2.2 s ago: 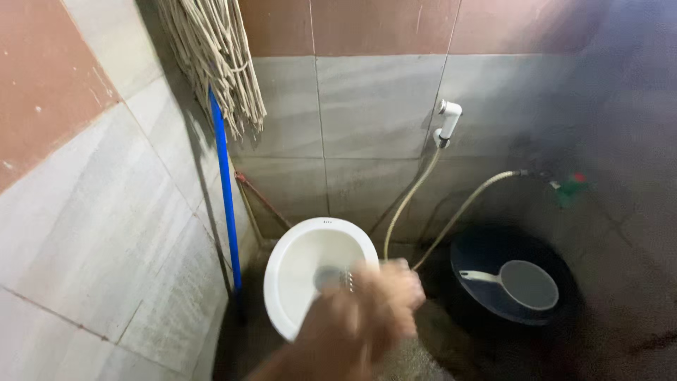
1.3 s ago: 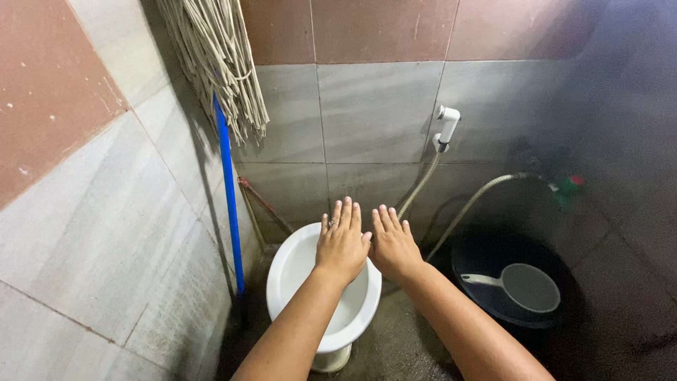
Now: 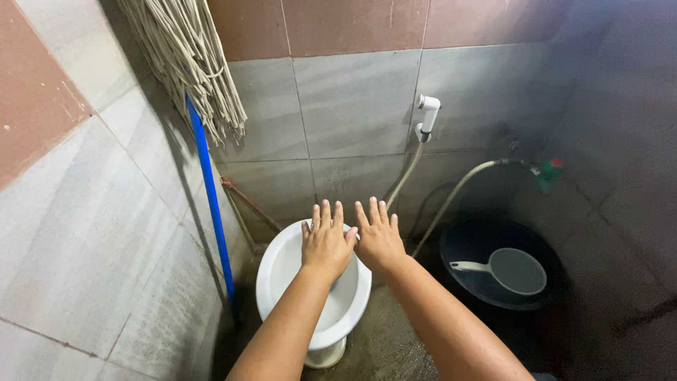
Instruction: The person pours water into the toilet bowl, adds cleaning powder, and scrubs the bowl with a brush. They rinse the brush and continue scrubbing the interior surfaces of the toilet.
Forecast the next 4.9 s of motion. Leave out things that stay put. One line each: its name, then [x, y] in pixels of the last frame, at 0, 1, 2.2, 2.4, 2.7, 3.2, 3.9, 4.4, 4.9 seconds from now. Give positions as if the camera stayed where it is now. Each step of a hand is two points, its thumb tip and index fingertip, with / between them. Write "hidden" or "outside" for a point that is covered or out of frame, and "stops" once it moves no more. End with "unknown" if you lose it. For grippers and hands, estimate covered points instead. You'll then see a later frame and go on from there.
left hand: [354, 230]/[336, 204] [355, 233]/[335, 209] [358, 235]/[342, 208] [359, 236]/[344, 208] [357, 238]/[335, 209] [357, 242]/[331, 218] [359, 240]/[335, 214] [362, 249]/[343, 220] [392, 247]/[374, 218]
right hand: [352, 233]/[360, 203] [355, 234]/[368, 205] [354, 237]/[364, 206] [357, 243]/[363, 209] [360, 246]/[359, 210] [357, 247]/[368, 206] [357, 245]/[364, 211] [361, 250]/[368, 215] [392, 249]/[396, 213]

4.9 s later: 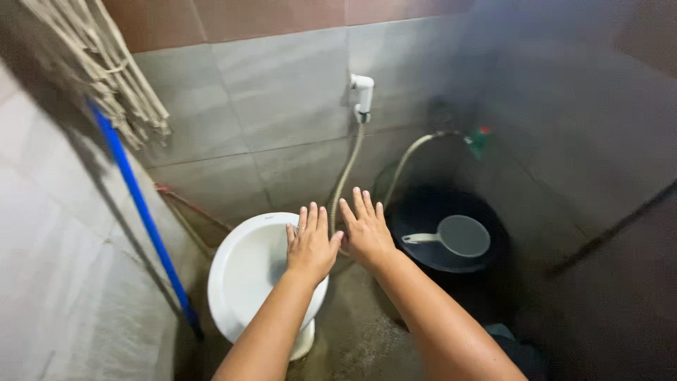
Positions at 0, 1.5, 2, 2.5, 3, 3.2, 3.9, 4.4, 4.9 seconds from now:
cream scrub brush: hidden outside outside outside outside outside hidden hidden [417, 246]
left hand: [342, 234]/[321, 208] [430, 237]/[414, 206] [419, 237]/[404, 205] [388, 247]/[374, 220] [392, 256]/[381, 228] [393, 258]/[383, 230] [402, 263]/[393, 236] [402, 263]/[393, 237] [404, 263]/[386, 225]
right hand: [343, 236]/[343, 199] [472, 258]/[462, 220] [468, 271]/[462, 234] [431, 261]/[425, 227] [481, 288]/[476, 259] [492, 294]/[485, 267] outside [490, 351]/[491, 340] [415, 247]/[415, 228]

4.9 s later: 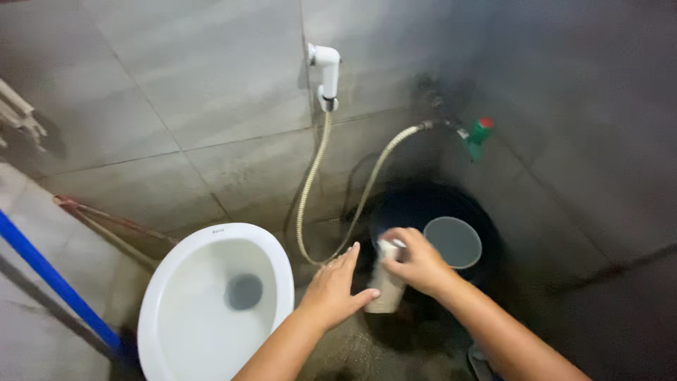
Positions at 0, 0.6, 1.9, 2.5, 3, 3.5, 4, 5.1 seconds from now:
cream plastic water dipper: [452, 242] [451, 248] [423, 236] [412, 230] [342, 232] [245, 234] [236, 244] [258, 200]
cream scrub brush: [386, 279] [295, 286] [253, 324] [251, 329] [249, 305] [235, 293] [232, 299] [243, 274]
left hand: [372, 291]/[350, 240] [307, 288]/[290, 264] [269, 311]/[248, 292] [265, 305]/[257, 299] [258, 282]/[259, 281] [232, 268]/[231, 267] [230, 263]/[227, 262] [247, 251]/[249, 253]
right hand: [386, 265]/[386, 240] [396, 250]/[406, 238] [423, 258]/[426, 266] [422, 255]/[416, 263] [366, 278]/[365, 279] [276, 295]/[283, 288] [265, 303]/[277, 286] [305, 272]/[304, 265]

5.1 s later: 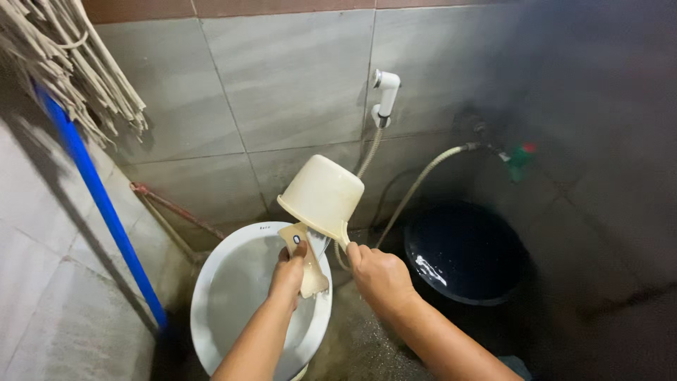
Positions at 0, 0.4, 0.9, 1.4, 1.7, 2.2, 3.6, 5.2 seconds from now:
cream plastic water dipper: [322, 198] [416, 230] [353, 233] [335, 246] [348, 255] [371, 270] [357, 374] [346, 380]
cream scrub brush: [305, 260] [338, 278] [349, 284] [325, 307] [334, 317] [353, 331] [321, 330] hidden
dark plastic basin: [468, 253] [468, 253] [468, 253] [470, 256] [462, 263] [445, 291] [440, 296] [429, 291]
left hand: [302, 244]/[300, 247] [336, 255]/[349, 270] [353, 260]/[365, 273] [333, 286]/[337, 295] [343, 297]/[347, 301] [364, 311]/[364, 319] [320, 325]/[319, 310] [377, 301]/[367, 281]
right hand: [360, 264]/[360, 258] [407, 264]/[403, 262] [373, 316]/[369, 304] [444, 295]/[441, 289] [439, 300]/[437, 299] [414, 333]/[411, 333] [389, 367]/[392, 359] [427, 290]/[424, 272]

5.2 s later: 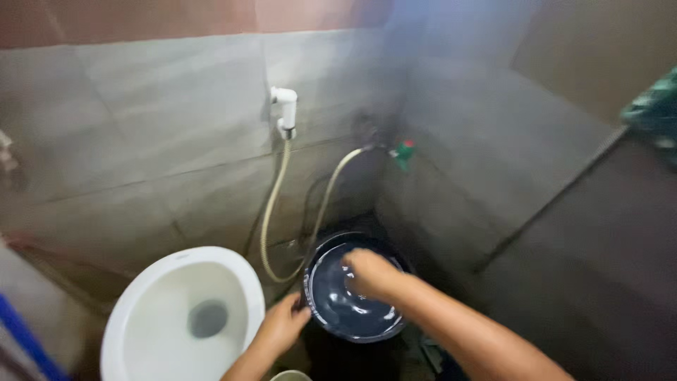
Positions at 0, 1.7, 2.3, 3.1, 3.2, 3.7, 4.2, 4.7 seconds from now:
pink detergent powder sachet: hidden hidden [346, 281] [183, 345] [175, 351] [132, 380] [114, 373] [127, 378]
left hand: [308, 310]/[297, 294] [395, 216]/[397, 211] [316, 271]/[339, 269] [157, 364]/[160, 341] [147, 373]/[153, 353] outside outside/[96, 379] outside

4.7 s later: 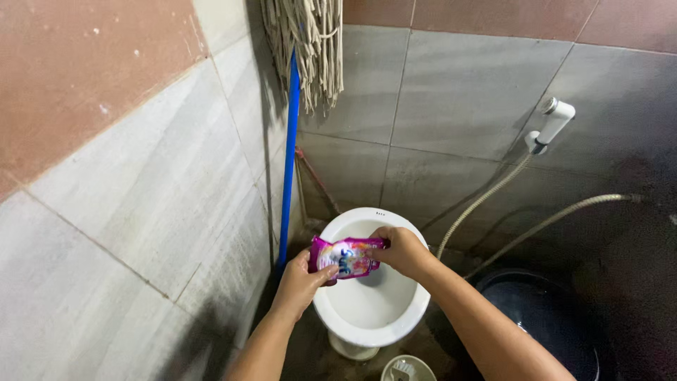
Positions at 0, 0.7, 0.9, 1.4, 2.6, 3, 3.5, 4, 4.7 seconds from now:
pink detergent powder sachet: [347, 257] [329, 260] [320, 259] [359, 259] [294, 225] [336, 233] [304, 191] [341, 186] [329, 251]
left hand: [336, 264]/[332, 252] [317, 272]/[317, 256] [314, 268]/[310, 256] [355, 268]/[352, 261] [289, 238]/[292, 229] [328, 243]/[329, 234] [299, 201]/[298, 192] [340, 197]/[336, 188] [319, 264]/[321, 254]
right hand: [367, 254]/[370, 245] [354, 259]/[350, 253] [346, 260]/[342, 256] [383, 261]/[382, 256] [325, 227]/[322, 219] [361, 234]/[361, 227] [334, 182]/[328, 176] [364, 170]/[359, 163] [362, 245]/[358, 239]

